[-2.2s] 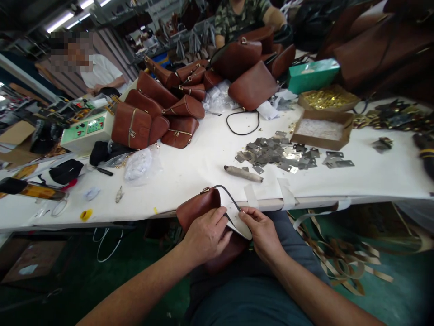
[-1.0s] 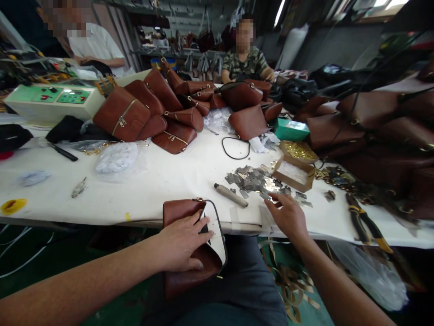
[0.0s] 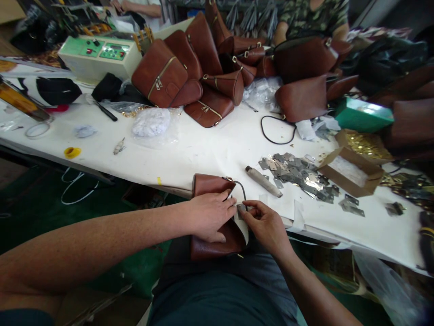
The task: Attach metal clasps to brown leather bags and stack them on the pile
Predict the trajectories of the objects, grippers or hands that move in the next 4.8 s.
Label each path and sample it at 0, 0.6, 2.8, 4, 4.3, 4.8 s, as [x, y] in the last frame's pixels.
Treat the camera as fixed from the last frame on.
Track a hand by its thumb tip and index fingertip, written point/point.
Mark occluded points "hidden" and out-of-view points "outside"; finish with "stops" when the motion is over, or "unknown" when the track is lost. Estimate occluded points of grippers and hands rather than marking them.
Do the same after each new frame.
brown leather bag: [217, 217] [218, 216] hidden [265, 247] [266, 240] [258, 241]
metal backing plate: [241, 209] [240, 211] hidden [242, 221] [242, 215] [244, 210]
tape-wrapped hand tool: [263, 181] [263, 181] [254, 206] [258, 204] [256, 182] [275, 207]
right hand: [241, 209]/[242, 205] [253, 197]/[255, 191] [246, 196]/[250, 209] [257, 222]/[254, 218] [245, 193]/[251, 193] [288, 189]/[281, 200]

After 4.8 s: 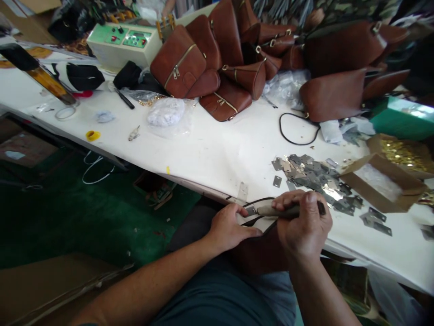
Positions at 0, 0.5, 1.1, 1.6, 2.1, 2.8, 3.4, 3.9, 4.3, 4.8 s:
brown leather bag: [261, 243] [262, 244] [260, 246] [266, 252] [262, 251] [268, 250] [254, 251] [258, 253] [260, 253] [257, 250]
metal backing plate: [250, 210] [250, 211] [249, 213] [250, 213] [250, 213] [253, 216] [251, 221] [260, 230] [260, 230] [262, 226]
tape-wrapped hand tool: [285, 210] [283, 212] [281, 211] [275, 217] [289, 210] [310, 200] [307, 194] stops
piece of white tape: hidden hidden hidden hidden hidden hidden hidden [365, 267] [368, 276] [368, 272]
left hand: [261, 234]/[244, 216] [264, 234]/[246, 217] [262, 235]/[244, 217] [262, 235]/[246, 218] [265, 238]/[244, 215] [259, 242]/[246, 217] [241, 241]/[242, 220] [248, 245]/[252, 229] [249, 245]/[252, 229] [249, 243]/[255, 227]
right hand: [302, 193]/[293, 204] [309, 197]/[298, 205] [301, 195]/[296, 207] [278, 208]/[274, 222] unknown

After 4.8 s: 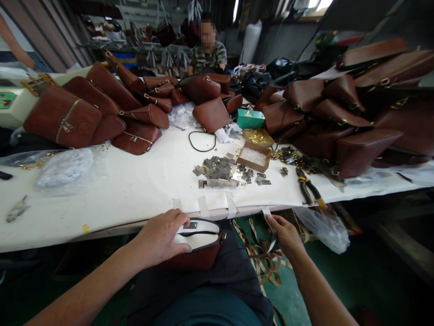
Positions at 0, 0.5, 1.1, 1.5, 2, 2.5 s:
brown leather bag: [193, 247] [188, 247] [173, 256] [176, 254] [178, 254] [193, 256]
metal backing plate: [191, 225] [188, 225] [180, 229] [180, 227] hidden hidden
piece of white tape: [267, 213] [265, 213] [186, 229] [184, 228] hidden hidden
left hand: [186, 246]/[187, 229] [188, 246]/[188, 224] [184, 248]/[183, 222] [184, 235]/[184, 224] [192, 231]/[191, 225] [190, 232]/[192, 233]
right hand: [267, 215]/[267, 220] [266, 215]/[270, 221] [189, 231]/[194, 236] [191, 230]/[197, 236] [197, 230]/[201, 236] [201, 235]/[201, 240]

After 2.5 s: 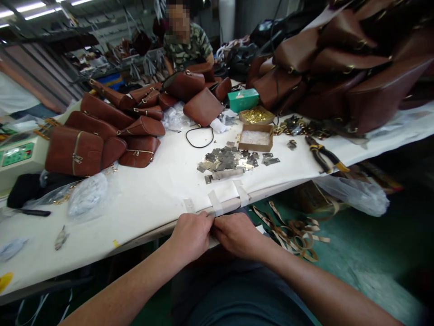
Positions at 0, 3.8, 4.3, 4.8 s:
brown leather bag: [144, 127] [144, 127] [145, 149] [145, 194]
right hand: [217, 229]/[219, 233] [131, 133]/[123, 121] unknown

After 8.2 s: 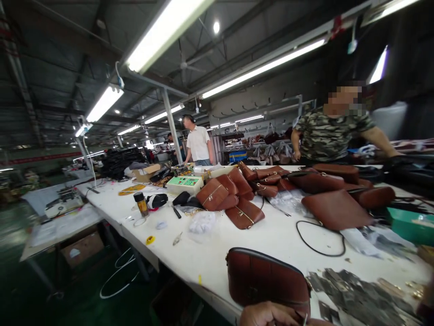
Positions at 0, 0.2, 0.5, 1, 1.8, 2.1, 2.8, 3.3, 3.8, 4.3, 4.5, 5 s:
brown leather bag: [267, 281] [267, 281] [267, 281] [266, 278] [264, 279] [261, 275] [262, 277] [262, 277] [261, 288] [255, 311] [256, 318] [267, 323]
gold metal clasp: [294, 317] [296, 323] [283, 316] [266, 279] [253, 266] [251, 264] [251, 263] [253, 261] [255, 274] [267, 275] [276, 288] [286, 298]

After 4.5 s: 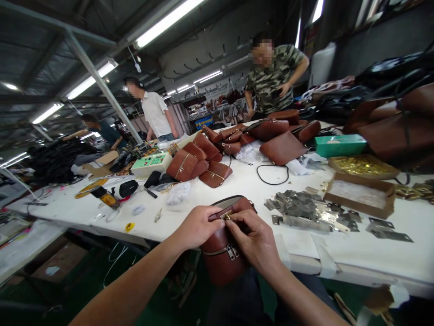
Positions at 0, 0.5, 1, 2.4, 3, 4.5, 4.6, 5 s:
brown leather bag: [227, 243] [236, 242] [242, 243] [232, 238] [250, 249] [245, 244] stops
metal backing plate: hidden hidden hidden hidden hidden [387, 235] [360, 239] [262, 253]
left hand: [226, 224]/[233, 219] [229, 231]/[239, 215] [231, 230]/[240, 214] [251, 286]/[254, 255] [260, 266]/[254, 265] [246, 291]/[265, 258] [246, 290]/[264, 257] [246, 290]/[260, 255]
right hand: [230, 221]/[228, 221] [231, 222]/[233, 224] [232, 222]/[236, 232] [246, 238]/[247, 244] [280, 262]/[280, 264] [393, 236]/[403, 240] unknown

